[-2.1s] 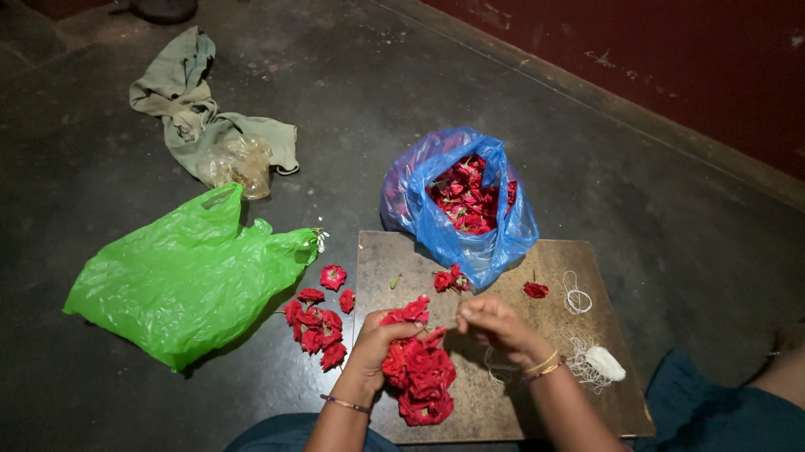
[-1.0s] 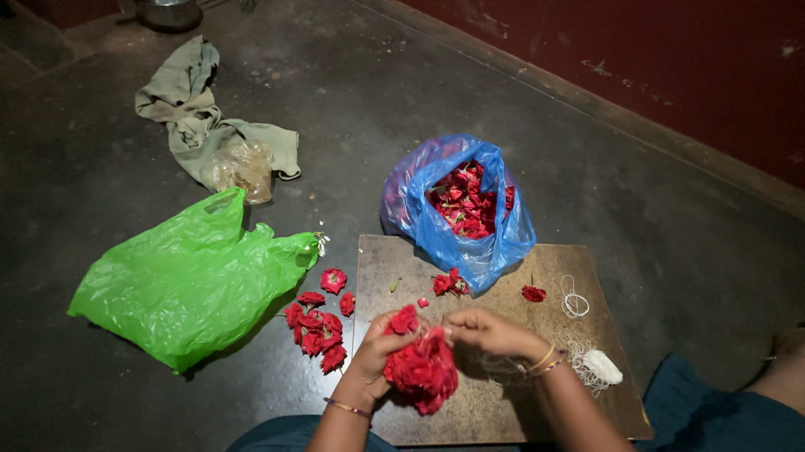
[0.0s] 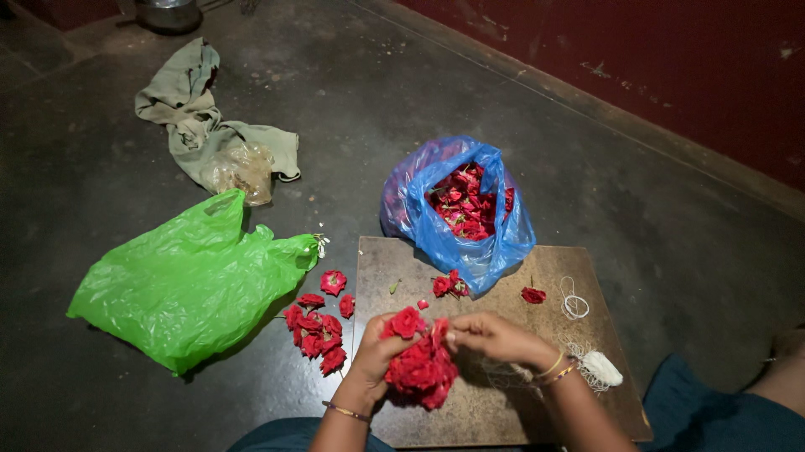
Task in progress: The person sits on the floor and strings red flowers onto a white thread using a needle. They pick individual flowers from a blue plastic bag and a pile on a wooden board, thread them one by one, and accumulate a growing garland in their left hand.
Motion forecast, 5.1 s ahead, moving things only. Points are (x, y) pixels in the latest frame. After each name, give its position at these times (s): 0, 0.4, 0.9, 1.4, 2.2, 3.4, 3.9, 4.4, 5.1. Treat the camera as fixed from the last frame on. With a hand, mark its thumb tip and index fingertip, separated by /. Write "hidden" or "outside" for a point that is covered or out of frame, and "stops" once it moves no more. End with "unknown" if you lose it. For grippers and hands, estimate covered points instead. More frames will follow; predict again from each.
white thread: (498, 372) (496, 370) (494, 360) (492, 356) (453, 324) (454, 328) (452, 325) stops
left hand: (414, 336)/(415, 321) (429, 363)/(441, 351) (423, 335)/(422, 316) (417, 337)/(417, 322) (429, 344)/(426, 336) (425, 353)/(432, 333) (432, 340)/(435, 321) (434, 350)/(436, 312) (440, 358)/(422, 324)
right hand: (447, 340)/(451, 353) (432, 329)/(437, 339) (478, 287)/(476, 304) (460, 318)/(467, 337) (461, 317)/(450, 317) (475, 308)/(464, 311) (475, 309)/(462, 310) (480, 315)/(471, 317) (484, 307)/(477, 311)

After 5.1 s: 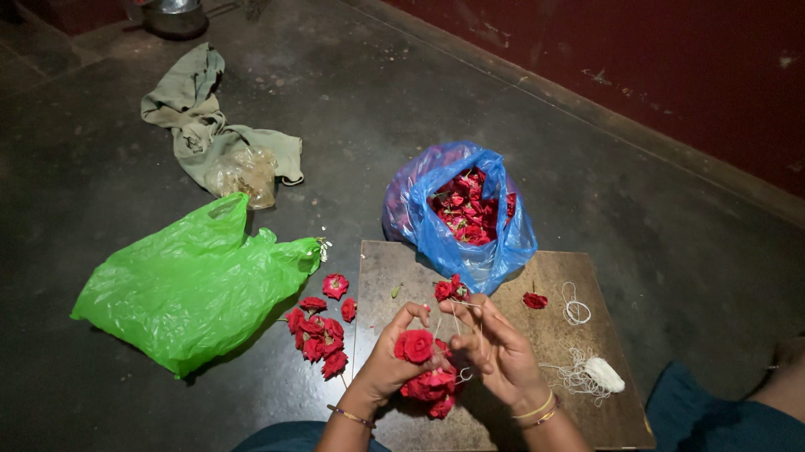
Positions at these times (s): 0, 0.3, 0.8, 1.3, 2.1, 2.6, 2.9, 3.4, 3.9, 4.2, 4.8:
red flower garland: (429, 377) (429, 379) (429, 386) (426, 385) (423, 389) (419, 404) (422, 383) (421, 365) stops
white thread: (455, 323) (457, 323) (448, 324) (446, 323) (475, 331) (497, 360) (494, 362) (534, 364) (539, 362) (498, 362) (491, 367)
red rose with pale center: hidden hidden hidden hidden (481, 330) (481, 330) (480, 329) (431, 300) (423, 312) stops
dark red rose with stem: (535, 300) (535, 300) (535, 300) (535, 300) (535, 300) (535, 300) (535, 300) (535, 300) (535, 300) (515, 305) (482, 312)
left hand: (442, 359)/(424, 326) (443, 363)/(428, 324) (442, 381)/(442, 310) (431, 376)/(428, 324) (424, 383)/(428, 374) (409, 424)/(422, 417) (425, 388)/(424, 367) (423, 329)/(427, 320) stops
right hand: (486, 308)/(479, 313) (489, 311)/(479, 317) (476, 311)/(466, 315) (484, 310)/(478, 316) (533, 282)/(530, 288) (523, 334)/(532, 323) (491, 323)/(497, 326) (451, 329)/(450, 318) (454, 329)/(447, 316) (522, 305)/(525, 277) (478, 333)/(475, 306)

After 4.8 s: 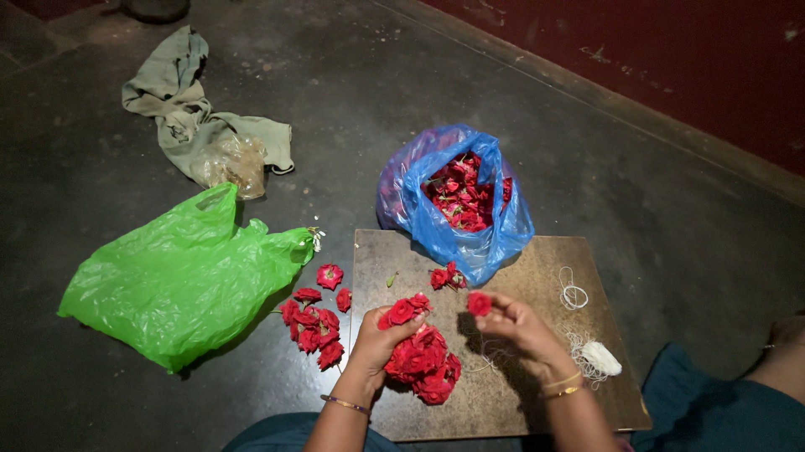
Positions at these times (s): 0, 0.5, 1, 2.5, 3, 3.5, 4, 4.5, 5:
white thread: (488, 359) (543, 352) (489, 361) (492, 356) (505, 369) (491, 360) (488, 356) (472, 302) (442, 314)
dark red rose with stem: (479, 304) (443, 324) hidden hidden hidden hidden hidden hidden hidden
left hand: (420, 319)/(422, 315) (422, 320)/(423, 315) (421, 330)/(426, 317) (429, 335)/(429, 317) stops
right hand: (475, 324)/(471, 297) (450, 333)/(438, 312) (451, 326)/(434, 322) (457, 310)/(461, 329) (445, 324)/(445, 337) (457, 301)/(450, 310) (453, 312)/(453, 323) (484, 292)/(474, 297) (460, 308)/(448, 308)

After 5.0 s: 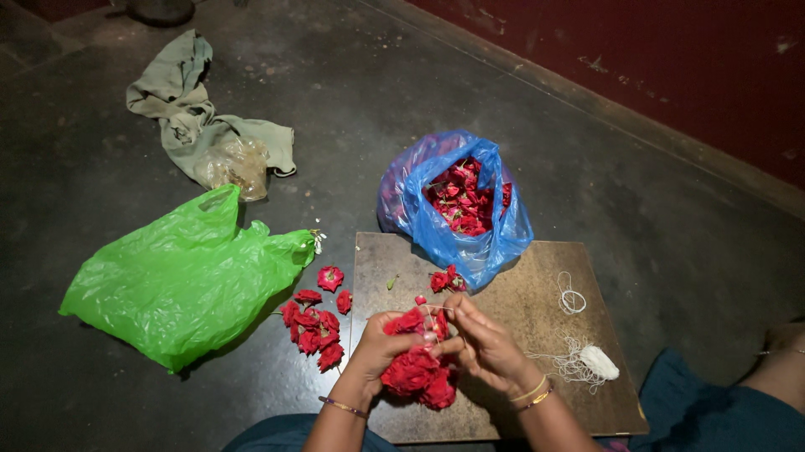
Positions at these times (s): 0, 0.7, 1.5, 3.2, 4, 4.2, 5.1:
red flower garland: (419, 363) (422, 360) (410, 390) (401, 364) (407, 362) stops
white thread: (443, 315) (452, 317) (493, 353) (499, 348) (528, 346) (531, 348) (519, 354)
red rose: (457, 284) (457, 284) (457, 284) (457, 284) (455, 277) (455, 289) (413, 331)
left hand: (424, 338)/(422, 324) (422, 343)/(426, 318) (410, 394)/(425, 361) (411, 337)/(405, 327) (412, 332)/(419, 321) (416, 329)/(413, 328) (412, 315)/(414, 311)
right hand: (461, 309)/(449, 309) (473, 306)/(461, 304) (525, 301)/(523, 300) outside (454, 284)/(463, 265) (462, 283)/(464, 278) (437, 314)/(435, 306)

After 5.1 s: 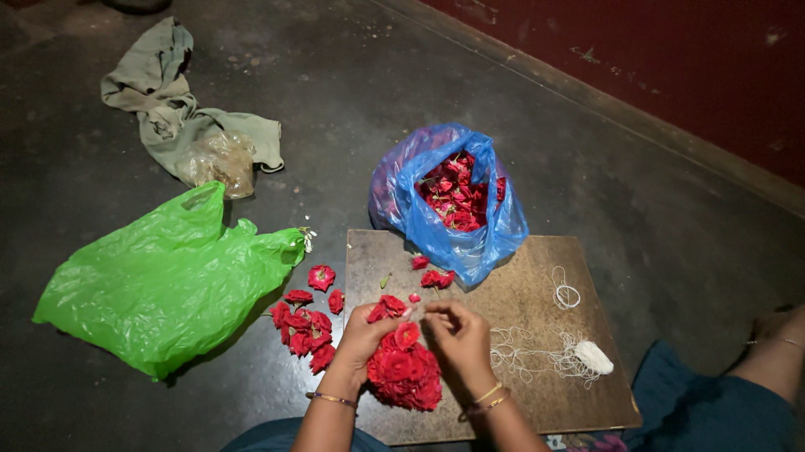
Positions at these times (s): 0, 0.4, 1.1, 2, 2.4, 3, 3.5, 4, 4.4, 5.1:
white thread: (513, 355) (520, 353) (518, 355) (519, 346) (522, 347) (471, 355) (475, 365) (476, 358) (482, 353) (482, 362)
red rose: (406, 334) (408, 336) (411, 334) (409, 339) (403, 339) (396, 346) (405, 334) (404, 359) (414, 345) (416, 358)
red rose: (435, 279) (430, 280) (405, 304) (407, 303) (404, 300) (410, 312) hidden hidden hidden hidden
left hand: (405, 317)/(408, 314) (408, 319)/(408, 318) (407, 322)/(410, 314) (409, 323)/(410, 312) (403, 321)/(406, 308) (401, 330)/(406, 317) (400, 320)/(402, 302) (408, 340)/(420, 320) (411, 332)/(417, 314) (414, 343)/(422, 321)
right hand: (431, 316)/(429, 307) (435, 295)/(440, 272) (424, 311)/(423, 299) (430, 327)/(421, 310) (435, 324)/(419, 311) (459, 315)/(461, 332) (448, 344)/(456, 361) (433, 317)/(432, 331) (451, 293)/(450, 308) (433, 315)/(434, 328)

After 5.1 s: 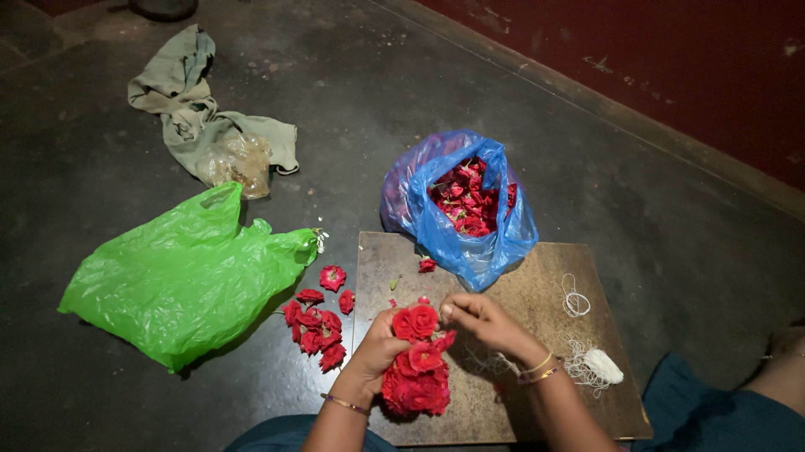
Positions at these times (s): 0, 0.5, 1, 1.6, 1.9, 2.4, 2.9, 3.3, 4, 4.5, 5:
white thread: (491, 363) (493, 360) (487, 360) (458, 313) (459, 313) (449, 308) (451, 306) (472, 308) (486, 340) (534, 350) (536, 350)
left hand: (423, 342)/(432, 321) (417, 336)/(430, 322) (414, 329)/(423, 310) (416, 327)/(424, 312) (420, 329)/(427, 317) (421, 339)/(424, 310) (431, 358)/(434, 336) (430, 350)/(435, 339) (416, 330)/(419, 320) (413, 320)/(416, 308) (408, 319)/(411, 308)
right hand: (443, 315)/(444, 328) (452, 297)/(449, 308) (463, 300)/(467, 318) (471, 296)/(458, 297) (465, 302)/(455, 303) (473, 300)/(463, 302) (466, 299)/(460, 297) (508, 280)/(505, 280) (517, 284)/(517, 279) (430, 272)/(425, 262) (441, 281)/(439, 275)

